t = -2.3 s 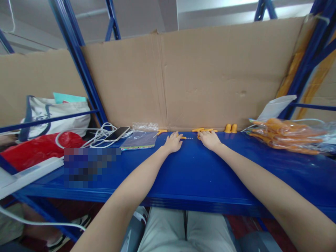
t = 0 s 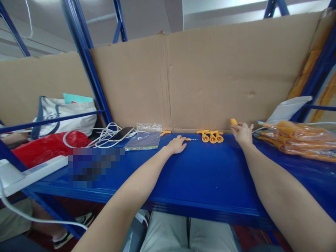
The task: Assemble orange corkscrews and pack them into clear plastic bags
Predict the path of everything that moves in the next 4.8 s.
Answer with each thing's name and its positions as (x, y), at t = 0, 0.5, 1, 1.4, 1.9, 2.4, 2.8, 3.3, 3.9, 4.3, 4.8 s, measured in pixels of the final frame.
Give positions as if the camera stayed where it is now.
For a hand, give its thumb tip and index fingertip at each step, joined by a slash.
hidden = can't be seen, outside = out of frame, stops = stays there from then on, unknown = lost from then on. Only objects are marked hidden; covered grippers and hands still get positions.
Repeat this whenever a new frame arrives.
orange corkscrew cap: (234, 122) (231, 132) (231, 133) (234, 134) (230, 135) (208, 135) (208, 135) (203, 137) stops
right hand: (232, 127)/(230, 126) (231, 135)/(232, 131) (230, 138)/(231, 133) (232, 140)/(235, 137) (232, 137)/(229, 133) (212, 136)/(204, 134) (211, 137)/(205, 136) (205, 139)/(198, 135) (204, 139)/(198, 132) (205, 135)/(204, 134) (204, 133)/(205, 136)

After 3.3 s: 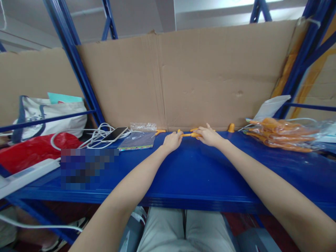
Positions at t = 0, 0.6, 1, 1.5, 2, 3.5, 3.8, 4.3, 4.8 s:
right hand: (198, 136)/(191, 133) (197, 137)/(191, 130) (198, 133)/(197, 132) (197, 131)/(198, 134) (199, 126)/(199, 139) (197, 129)/(199, 139) (196, 129)/(198, 140) (194, 133)/(195, 137) (195, 132)/(196, 138)

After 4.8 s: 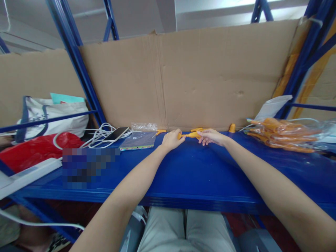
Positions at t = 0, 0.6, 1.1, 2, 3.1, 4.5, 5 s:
orange T-handle corkscrew screw: (184, 136) (192, 125) (192, 131) stops
orange corkscrew cap: (194, 135) (204, 125) (195, 134) stops
orange T-handle corkscrew screw: (161, 131) (161, 131) (160, 131) hidden (178, 137) stops
left hand: (184, 136)/(181, 135) (171, 136)/(166, 131) (162, 138)/(162, 136) (182, 140)/(185, 141) (180, 142)/(183, 138) stops
right hand: (195, 132)/(197, 138) (199, 126)/(203, 123) (197, 135)/(194, 131) (198, 138)/(193, 133) (198, 139)/(193, 133) (226, 129)/(229, 126) (227, 132)/(226, 130)

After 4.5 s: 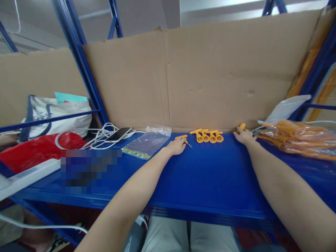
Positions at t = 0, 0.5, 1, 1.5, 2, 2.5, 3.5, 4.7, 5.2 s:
orange corkscrew cap: (242, 127) (236, 132) (234, 136) (232, 137) (234, 137) (212, 132) (204, 136) stops
left hand: (185, 144)/(187, 140) (185, 144)/(187, 141) (185, 144)/(187, 141) (188, 144)/(183, 138) (181, 144)/(180, 143) (181, 141)/(179, 137) (183, 141)/(183, 138) (184, 141)/(185, 137) (184, 140)/(185, 137)
right hand: (234, 130)/(237, 128) (235, 134)/(233, 132) (234, 139)/(230, 138) (233, 139)/(230, 131) (234, 139)/(236, 137) (215, 134)/(210, 128) (205, 138)/(201, 133) (203, 139)/(200, 130) (203, 137)/(203, 139)

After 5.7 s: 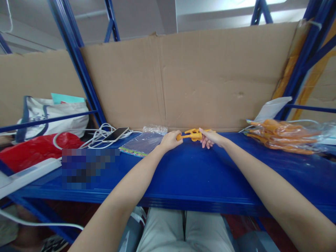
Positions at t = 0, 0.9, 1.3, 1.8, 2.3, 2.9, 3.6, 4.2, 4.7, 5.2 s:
left hand: (180, 139)/(181, 136) (180, 139)/(181, 136) (179, 139)/(180, 136) (181, 139)/(180, 135) (183, 138)/(179, 135) (183, 138)/(180, 135) (183, 138)/(180, 135) (186, 137)/(183, 135) (189, 139)/(184, 139) (188, 139)/(183, 138)
right hand: (198, 127)/(200, 141) (198, 129)/(199, 141) (197, 134)/(195, 136) (197, 136)/(195, 133) (196, 136)/(194, 133) (196, 134)/(197, 138) (195, 132)/(197, 139) (197, 128)/(198, 133) (199, 129)/(198, 136) (199, 130)/(196, 135)

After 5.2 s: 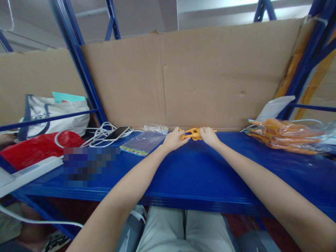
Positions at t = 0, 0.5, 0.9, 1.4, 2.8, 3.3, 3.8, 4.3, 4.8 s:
orange T-handle corkscrew screw: (190, 131) (190, 131) (190, 131) (190, 131) (190, 131) (190, 131) (191, 130) (192, 131) (203, 131)
orange T-handle corkscrew screw: (186, 137) (186, 137) (186, 137) (187, 138) (216, 129) (216, 129) (217, 129) (219, 130) (230, 134)
orange corkscrew cap: (196, 134) (196, 135) (197, 136) (198, 136) (219, 134) (219, 133) (222, 136) (223, 137) (236, 137)
clear plastic bag: (145, 140) (145, 140) (145, 140) (145, 140) (146, 140) (156, 138) (161, 137) (165, 139) (168, 138)
assembled orange corkscrew: hidden hidden hidden hidden (200, 134) (200, 134) (199, 130) (201, 130) (209, 131)
assembled orange corkscrew: hidden hidden hidden hidden (206, 134) (206, 134) (205, 130) (208, 131) (218, 131)
assembled orange corkscrew: hidden hidden hidden hidden (212, 134) (212, 134) (212, 131) (215, 134) (226, 136)
left hand: (188, 138)/(184, 137) (189, 139)/(184, 137) (189, 139)/(185, 137) (189, 139)/(186, 136) (175, 140)/(169, 134) (181, 142)/(178, 136) (183, 143)/(182, 144) (183, 140)/(182, 142) (184, 141)/(188, 139)
right hand: (200, 129)/(197, 135) (197, 129)/(195, 137) (198, 131)/(196, 138) (198, 131)/(198, 139) (214, 138)/(216, 134) (215, 135)/(216, 126) (197, 136)/(192, 132) (195, 140)/(193, 140) (208, 136)/(207, 132)

